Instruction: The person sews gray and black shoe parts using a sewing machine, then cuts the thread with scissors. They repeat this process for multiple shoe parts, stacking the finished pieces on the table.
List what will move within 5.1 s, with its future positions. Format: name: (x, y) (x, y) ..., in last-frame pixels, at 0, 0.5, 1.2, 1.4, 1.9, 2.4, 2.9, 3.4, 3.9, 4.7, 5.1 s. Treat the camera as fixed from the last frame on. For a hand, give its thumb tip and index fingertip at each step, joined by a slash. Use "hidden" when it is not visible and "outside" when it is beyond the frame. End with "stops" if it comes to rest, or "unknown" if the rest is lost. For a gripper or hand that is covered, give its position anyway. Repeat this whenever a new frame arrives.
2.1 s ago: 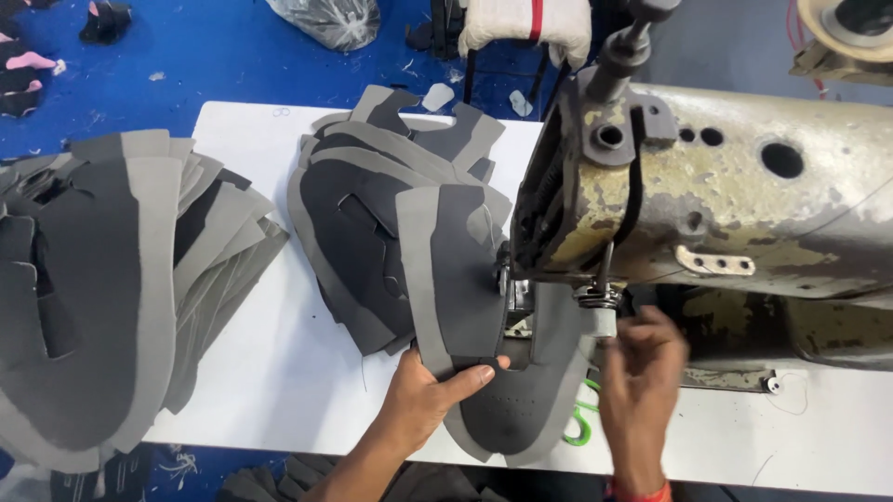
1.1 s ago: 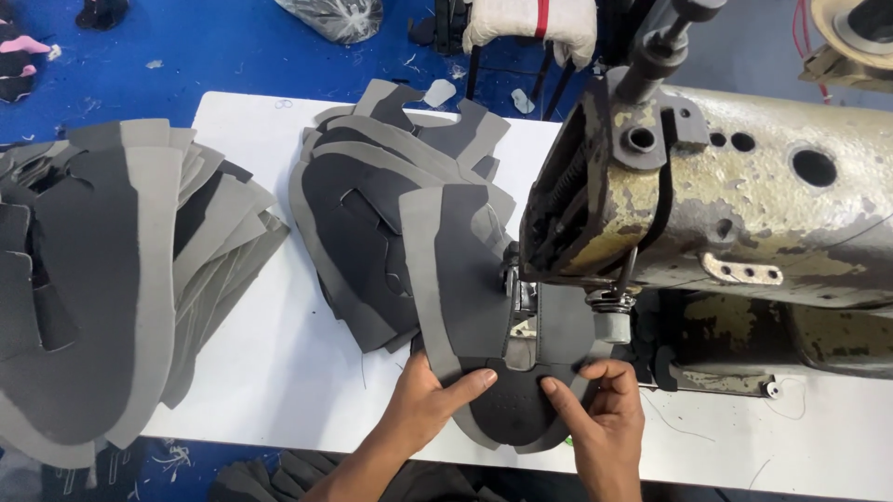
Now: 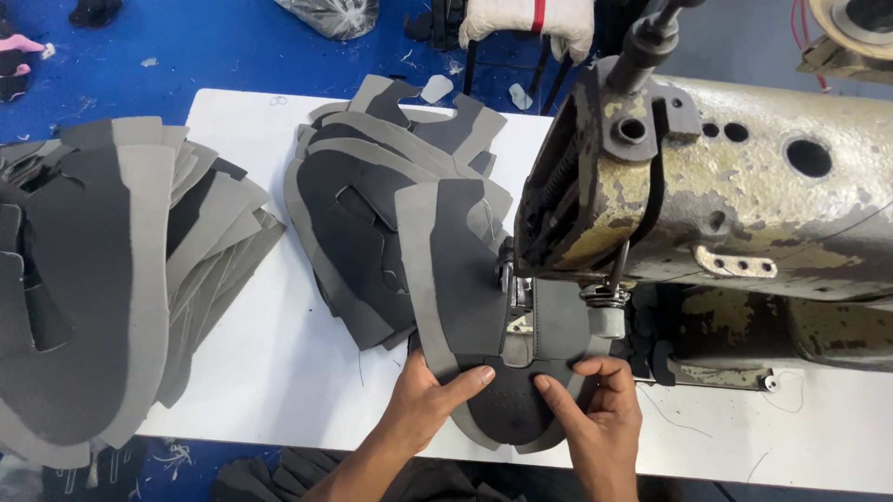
gray and black shoe upper: (488, 321) (488, 319) (491, 287) (491, 274) (497, 273) (489, 281) (493, 283) (497, 295) (499, 287) (492, 295) (489, 297)
left hand: (486, 372)/(488, 348) (487, 370)/(487, 347) (496, 316)/(494, 298) (498, 293)/(501, 286) (503, 289)/(504, 283) (491, 303)/(472, 265) (489, 295)/(472, 249) (495, 276)/(502, 218) (499, 260)/(515, 233) (495, 329)/(495, 314) (493, 320)/(490, 308)
right hand: (544, 382)/(576, 368) (545, 381)/(576, 364) (552, 329)/(584, 317) (555, 306)/(580, 281) (556, 305)/(584, 284) (536, 317)/(537, 294) (534, 319)/(539, 296) (513, 318)/(528, 304) (516, 314)/(545, 287) (529, 332)/(524, 305) (531, 327)/(524, 302)

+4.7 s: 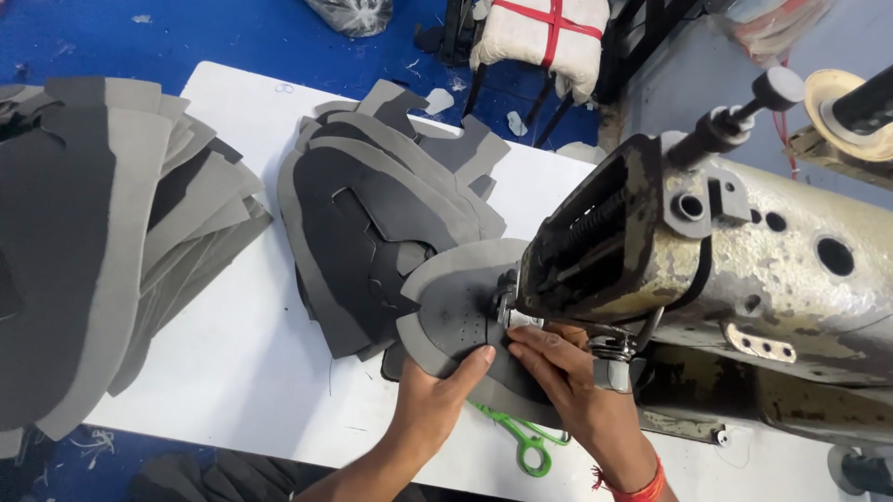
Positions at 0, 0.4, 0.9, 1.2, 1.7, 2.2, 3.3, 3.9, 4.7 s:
gray and black shoe upper: (488, 318) (486, 321) (491, 345) (487, 341) (490, 331) (487, 327) (493, 291) (494, 291) (476, 322)
left hand: (488, 353)/(487, 337) (487, 344)/(483, 331) (482, 322)/(484, 296) (488, 306)/(498, 294) (494, 295)/(499, 284) (491, 288)/(491, 286) (494, 312)/(497, 310) (483, 298)/(483, 283) (477, 307)/(463, 307)
right hand: (521, 360)/(519, 332) (525, 356)/(521, 331) (513, 358)/(513, 325) (505, 371)/(515, 337) (500, 376)/(520, 331) (495, 371)/(517, 331) (516, 390)/(523, 330) (509, 392)/(524, 335) (496, 379)/(519, 331)

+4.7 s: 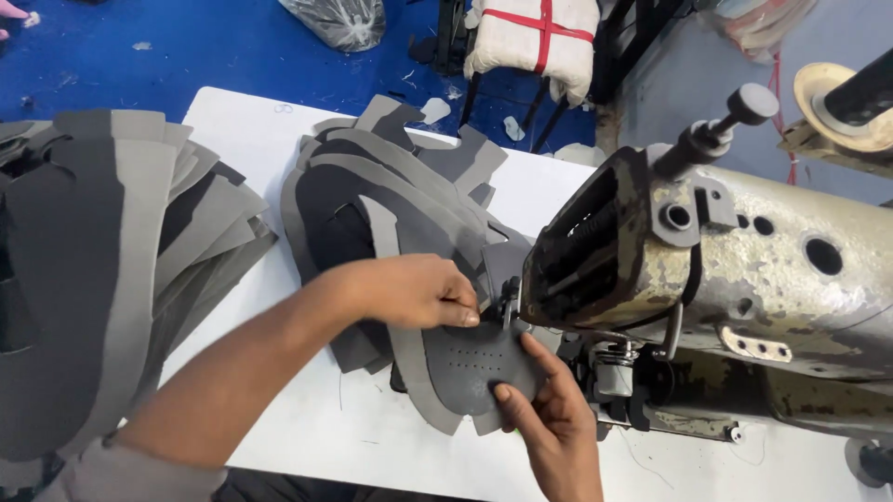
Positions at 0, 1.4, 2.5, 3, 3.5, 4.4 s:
gray and black shoe upper: (477, 332) (477, 325) (456, 307) (456, 313) (462, 338) (496, 327)
left hand: (476, 318)/(462, 318) (493, 345)/(479, 337) (480, 343)/(477, 331) (482, 332)/(480, 326) (486, 326)/(481, 327) (498, 343)/(503, 328)
right hand: (499, 389)/(521, 339) (557, 334)/(561, 318) (503, 391)/(528, 347) (512, 369)/(533, 330) (545, 336)/(538, 317) (541, 338)/(546, 333)

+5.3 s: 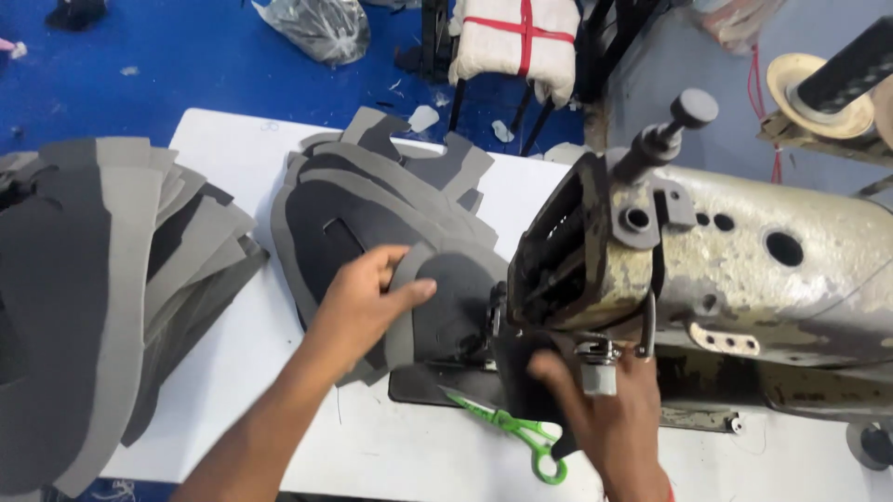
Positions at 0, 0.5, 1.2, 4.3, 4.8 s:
gray and black shoe upper: (474, 321) (467, 337) (468, 335) (402, 335) (387, 358)
left hand: (432, 279)/(417, 246) (427, 344)/(447, 322) (431, 352)/(444, 330) (379, 285)/(351, 272) (372, 304)/(364, 284)
right hand: (541, 355)/(555, 330) (541, 364)/(519, 330) (555, 349)/(529, 326) (594, 467)/(590, 430) (552, 460)/(564, 425)

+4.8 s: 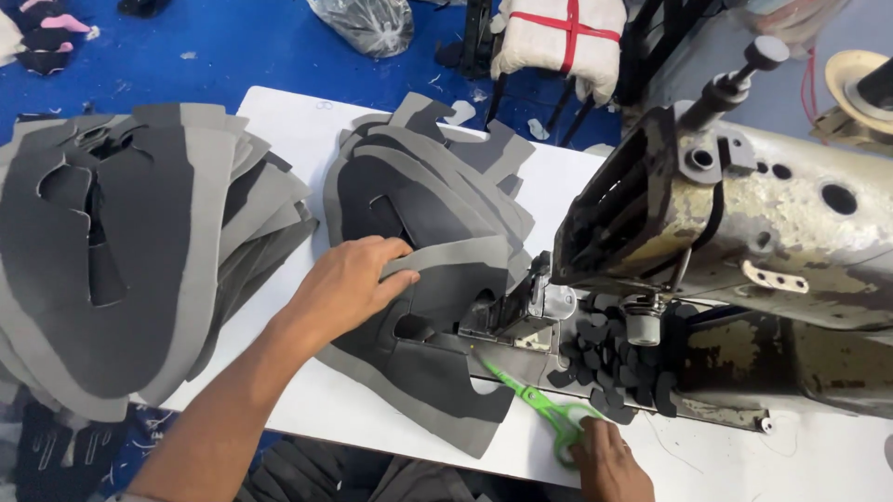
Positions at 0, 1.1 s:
gray and black shoe upper: (426, 332) (429, 230)
green-handled scissors: (540, 404) (498, 418)
left hand: (415, 279)/(407, 262) (430, 187)/(442, 167)
right hand: (570, 458)/(584, 424) (523, 457)/(532, 433)

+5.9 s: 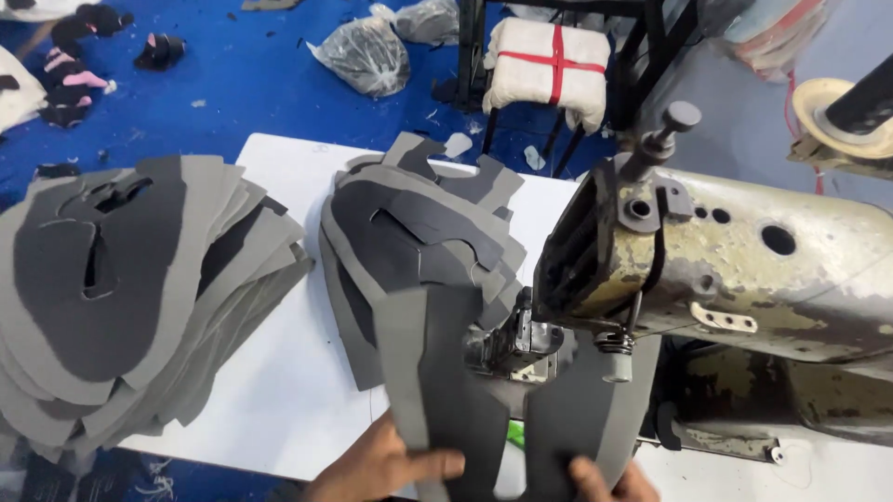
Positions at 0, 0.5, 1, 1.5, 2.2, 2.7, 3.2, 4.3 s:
gray and black shoe upper: (509, 425) (506, 366) (493, 341) (488, 348) stops
small black fabric tab: hidden hidden (534, 399) (512, 397) stops
left hand: (463, 470)/(456, 400) (478, 336)/(465, 333) (482, 381)/(493, 359) (476, 378)/(482, 363) (475, 375)/(483, 360) (489, 387)/(495, 360) (489, 387)/(492, 359) (484, 386)/(486, 357)
right hand: (608, 489)/(612, 466) (598, 369)/(596, 355) (566, 411)/(565, 383) (535, 410)/(534, 386) (529, 401)/(530, 379) (545, 396)/(552, 369) (542, 407)/(561, 392) (544, 396)/(557, 385)

